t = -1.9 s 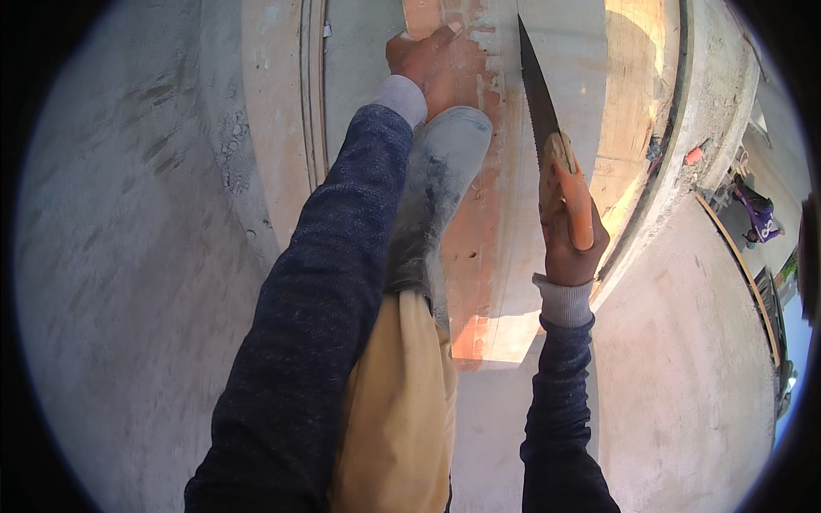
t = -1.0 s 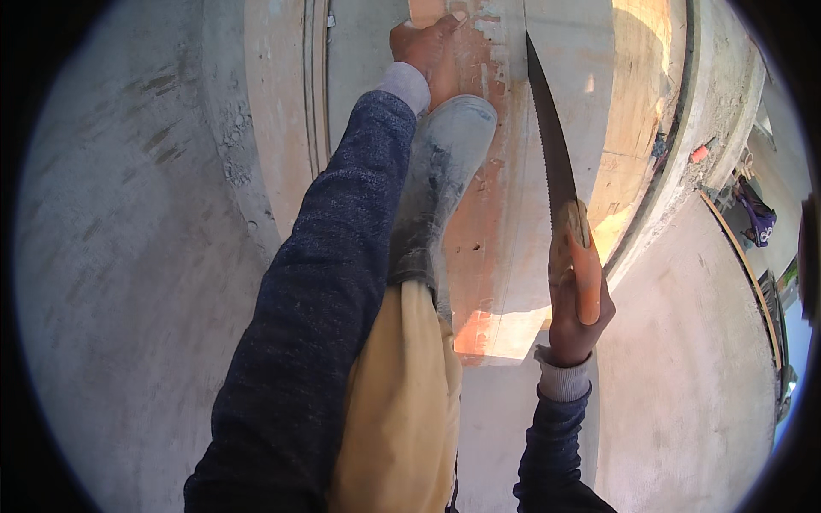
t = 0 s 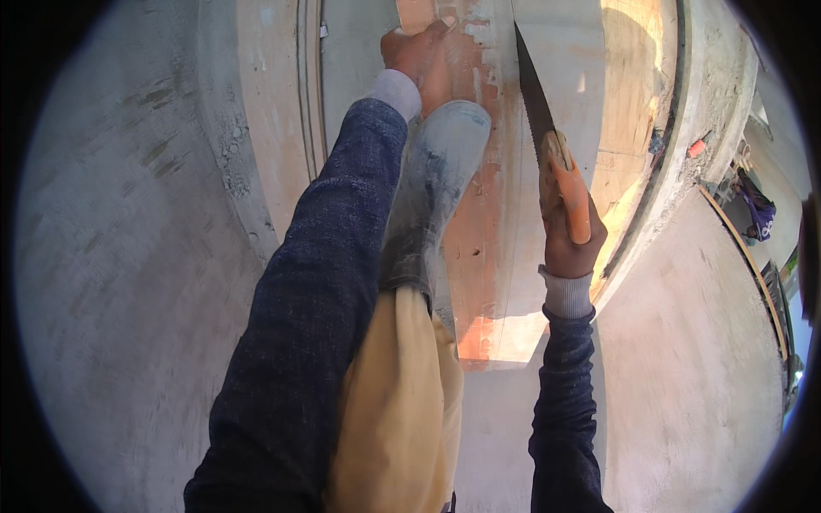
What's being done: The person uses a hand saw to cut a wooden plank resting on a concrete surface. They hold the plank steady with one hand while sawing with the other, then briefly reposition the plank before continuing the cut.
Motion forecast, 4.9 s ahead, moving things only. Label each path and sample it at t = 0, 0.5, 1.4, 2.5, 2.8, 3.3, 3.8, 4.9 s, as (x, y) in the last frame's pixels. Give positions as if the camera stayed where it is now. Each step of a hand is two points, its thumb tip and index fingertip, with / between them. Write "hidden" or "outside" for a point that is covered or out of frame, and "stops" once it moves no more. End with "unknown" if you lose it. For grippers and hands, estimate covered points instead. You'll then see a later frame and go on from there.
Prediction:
hand saw with orange handle: (550, 141) (556, 114) (547, 141) (541, 167) (542, 148) (546, 171) (553, 143) (539, 247)
left hand: (446, 22)/(429, 29) (454, 21)/(437, 26) (446, 22)/(428, 27) (432, 25)/(421, 30) (438, 24)/(429, 32) (433, 16)/(427, 23) (434, 16)/(428, 24) (423, 17)/(412, 24)
right hand: (561, 215)/(566, 184) (555, 184)/(561, 160) (559, 220)/(565, 190) (546, 228)/(553, 207) (551, 223)/(555, 200) (550, 234)/(556, 206) (554, 206)/(560, 177) (543, 302)/(548, 274)

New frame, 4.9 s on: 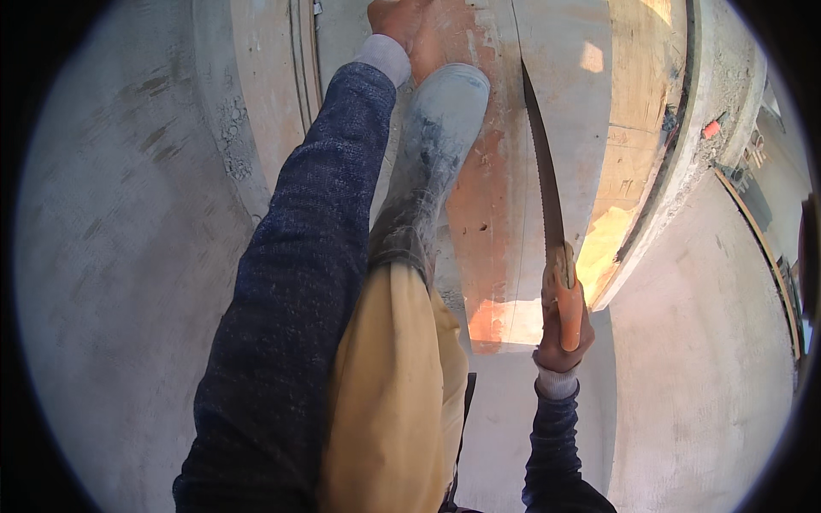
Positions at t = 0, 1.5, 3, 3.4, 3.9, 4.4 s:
hand saw with orange handle: (555, 224) (558, 258) (555, 191) (556, 247) (554, 219) (551, 188)
right hand: (558, 284)/(565, 254) (557, 304)/(566, 278) (560, 254)/(568, 224) (556, 301)/(563, 280) (563, 281)/(569, 254) (555, 260)/(561, 234)

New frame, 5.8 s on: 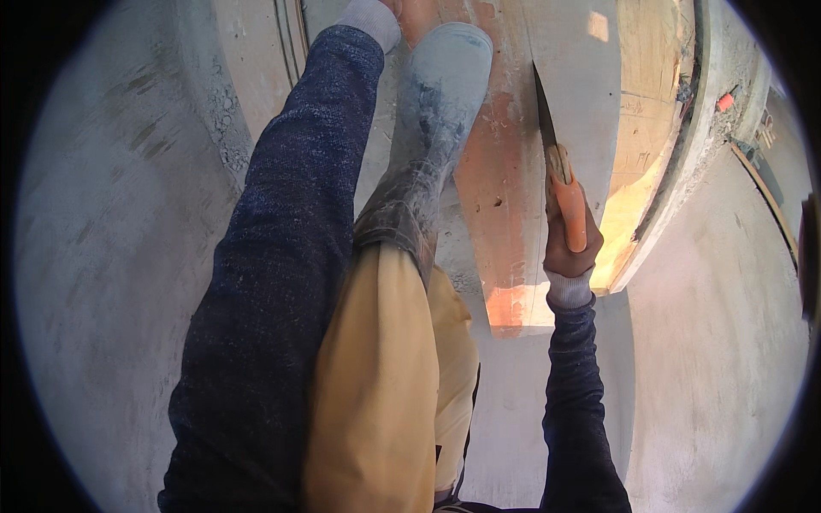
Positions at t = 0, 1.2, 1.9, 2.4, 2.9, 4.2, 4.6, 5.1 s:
hand saw with orange handle: (558, 159) (545, 152) (524, 140) (537, 140) (546, 158) outside outside outside
long grey and reddish wooden plank: (532, 71) (532, 71) (532, 71) (532, 71) outside (505, 38) (507, 36) (506, 7)
left hand: outside outside (334, 174)/(315, 163) (406, 66)/(368, 54) (387, 2)/(395, 16) (443, 52)/(425, 52) (446, 38)/(417, 31) (442, 5)/(419, 10)
right hand: (557, 229)/(564, 204) (549, 199)/(558, 168) (519, 173)/(527, 149) (531, 184)/(545, 158) (549, 210)/(562, 171) outside outside outside

